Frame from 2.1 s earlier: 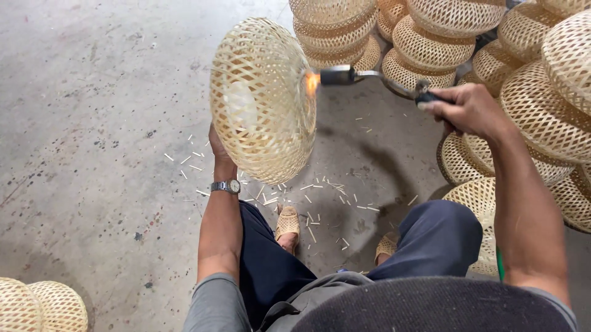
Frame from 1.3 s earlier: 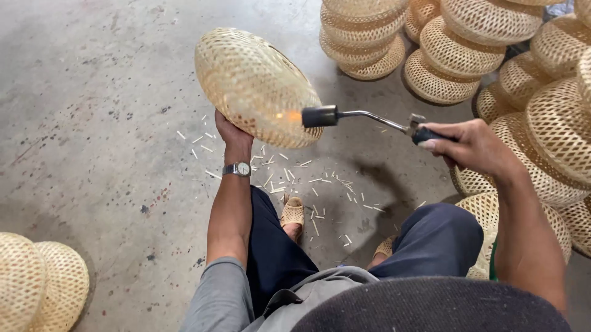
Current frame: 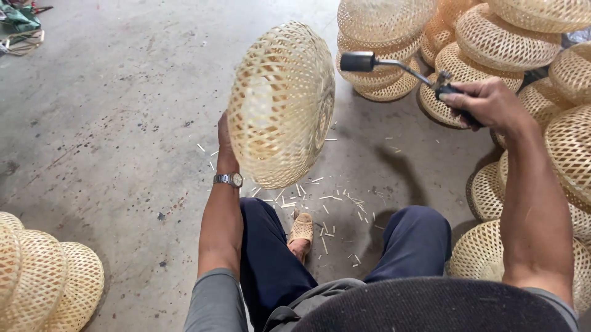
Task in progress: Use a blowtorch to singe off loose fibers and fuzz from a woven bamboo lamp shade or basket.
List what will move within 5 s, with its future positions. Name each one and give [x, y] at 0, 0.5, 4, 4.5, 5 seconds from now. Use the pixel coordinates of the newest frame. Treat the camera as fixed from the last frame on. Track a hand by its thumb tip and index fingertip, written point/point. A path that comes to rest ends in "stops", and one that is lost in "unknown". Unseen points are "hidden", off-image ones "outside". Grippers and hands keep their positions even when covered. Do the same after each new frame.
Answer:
gas blowtorch with green hose: [417, 75] [355, 114] hidden hidden [437, 90]
woven bamboo lamp shade: [282, 104] [241, 94] outside stops
left hand: [230, 107]/[244, 100] [198, 96]/[210, 93] outside [209, 329]/outside [238, 226]/[240, 234]
right hand: [446, 103]/[446, 94] [397, 132]/[387, 117] unknown

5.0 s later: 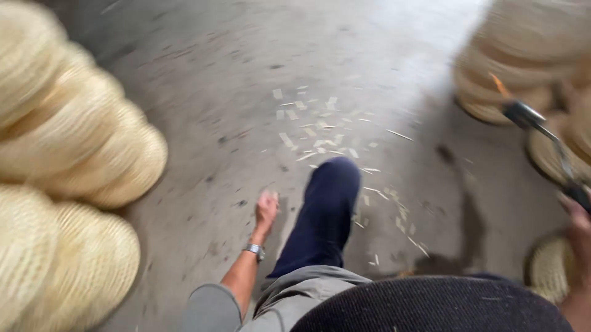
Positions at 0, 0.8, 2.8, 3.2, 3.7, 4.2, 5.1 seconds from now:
gas blowtorch with green hose: [557, 148] [504, 140] [452, 145] [449, 143] [437, 146] [450, 153] [540, 233]
woven bamboo lamp shade: [556, 267] [556, 267] outside [574, 254] [488, 202] stops
left hand: [276, 194]/[275, 201] [498, 173]/[498, 185] [475, 165]/[473, 172] [472, 163]/[471, 168] [459, 164]/[460, 166] [471, 171]/[473, 175] [476, 190]/[478, 180]
right hand: [574, 208]/[563, 199] [505, 179]/[546, 163] outside outside [530, 275]/[504, 273] [510, 237]/[502, 245] [537, 253]/[550, 263]

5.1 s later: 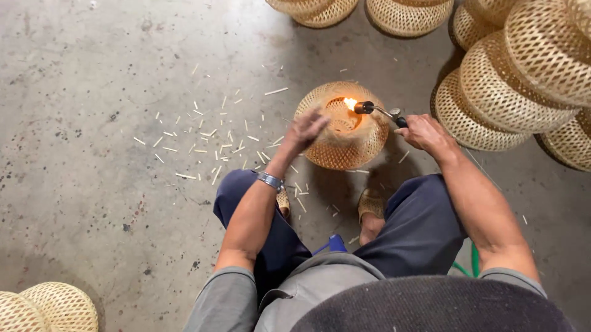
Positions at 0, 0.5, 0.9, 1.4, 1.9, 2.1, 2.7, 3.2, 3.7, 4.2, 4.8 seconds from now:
gas blowtorch with green hose: [388, 114] [378, 110] [353, 101] [365, 90] [393, 90] [389, 99] [406, 121] [407, 127] [397, 138] [382, 142] [364, 140]
left hand: [327, 120]/[324, 108] [297, 99]/[290, 89] [292, 99]/[285, 88] [279, 102]/[271, 91] [281, 101]/[273, 89] [283, 101]/[274, 89] [284, 101]/[275, 90] [286, 101]/[277, 91] [284, 101]/[274, 90] stops
right hand: [395, 131]/[408, 130] [389, 124]/[396, 125] [362, 116]/[373, 114] [374, 100]/[389, 104] [398, 102]/[414, 107] [399, 110]/[412, 114] [413, 134]/[426, 138] [416, 140]/[427, 145] [415, 149]/[421, 146] [401, 157]/[405, 149] [383, 149]/[389, 141]

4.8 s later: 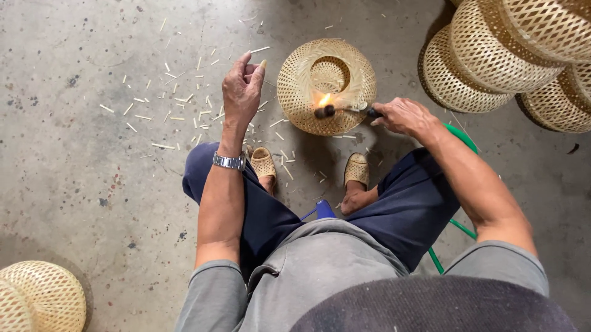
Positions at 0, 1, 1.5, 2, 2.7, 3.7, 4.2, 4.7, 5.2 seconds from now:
gas blowtorch with green hose: [356, 110] [314, 96] [303, 73] [308, 50] [338, 34] [360, 35] [354, 6] outside outside
woven bamboo lamp shade: [326, 87] [326, 87] [326, 87] [326, 87] [323, 89] [317, 88] [304, 63] [272, 26] [274, 17]
left hand: [262, 66]/[249, 53] [254, 68]/[240, 54] [247, 68]/[233, 53] [246, 68]/[232, 52] [298, 129]/[298, 116] [314, 111]/[321, 89] [305, 97]/[305, 94] [274, 89]/[273, 82] [276, 90]/[279, 80]
right hand: [375, 120]/[381, 112] [336, 96]/[338, 96] [318, 79]/[322, 77] [322, 55]/[324, 53] [346, 44]/[361, 46] [372, 48]/[380, 56] [376, 27]/[374, 29] [411, 17]/outside [413, 36]/[416, 10]

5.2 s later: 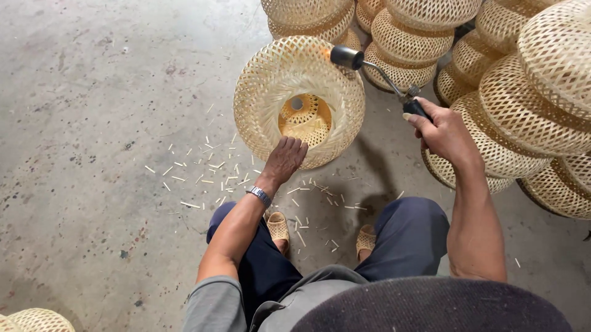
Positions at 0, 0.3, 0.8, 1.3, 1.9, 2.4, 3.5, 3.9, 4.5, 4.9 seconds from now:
gas blowtorch with green hose: [392, 85] [395, 99] [393, 126] [392, 129] [344, 125] [327, 127] [339, 125] [332, 107] [341, 108] [339, 107]
woven bamboo lamp shade: [299, 102] [293, 98] [287, 100] [282, 108] [268, 106] [292, 135] [298, 97] [300, 93] [315, 97] [318, 98]
left hand: [297, 155]/[301, 148] [298, 150]/[300, 144] [298, 153]/[299, 139] [307, 156]/[298, 128] [301, 149]/[300, 130] [328, 161]/[315, 128] [308, 155]/[308, 151] [308, 153]/[311, 139] [311, 157]/[312, 148] [312, 158]/[314, 147]
right hand: [409, 121]/[410, 104] [408, 133]/[415, 115] [413, 154]/[414, 138] [407, 162]/[413, 146] [366, 156]/[372, 132] [349, 159]/[350, 135] [353, 136]/[362, 127] [356, 127]/[361, 119] [366, 127]/[367, 111] [367, 127]/[364, 107]

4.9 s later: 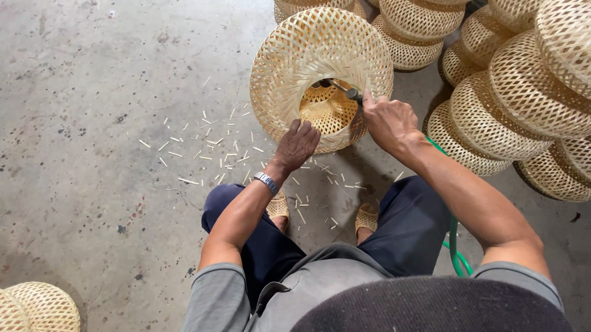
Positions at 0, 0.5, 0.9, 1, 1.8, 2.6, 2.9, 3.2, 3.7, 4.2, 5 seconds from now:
gas blowtorch with green hose: [344, 89] [346, 96] [348, 129] [345, 129] [348, 115] [346, 110] [342, 107] [338, 116] [343, 115] [337, 126] [330, 116]
woven bamboo lamp shade: [321, 80] [326, 84] [335, 83] [339, 83] [337, 89] [326, 94] [318, 100] [315, 110] [299, 138] [298, 149] [280, 117]
left hand: [313, 142]/[315, 131] [312, 144]/[315, 135] [313, 145]/[317, 136] [313, 146]/[318, 138] [313, 149]/[319, 139] [319, 154]/[319, 141] [320, 157]/[318, 143] [325, 158]/[324, 137] [326, 171]/[329, 140] [315, 172]/[312, 154] [319, 162]/[316, 160]
right hand: [373, 112]/[371, 91] [366, 119]/[370, 106] [372, 133]/[369, 125] [366, 139]/[364, 133] [368, 132]/[362, 129] [358, 133]/[367, 126] [359, 130]/[361, 123] [353, 137]/[348, 128] [363, 138]/[364, 123] [358, 146]/[358, 127] [357, 128]/[351, 111]

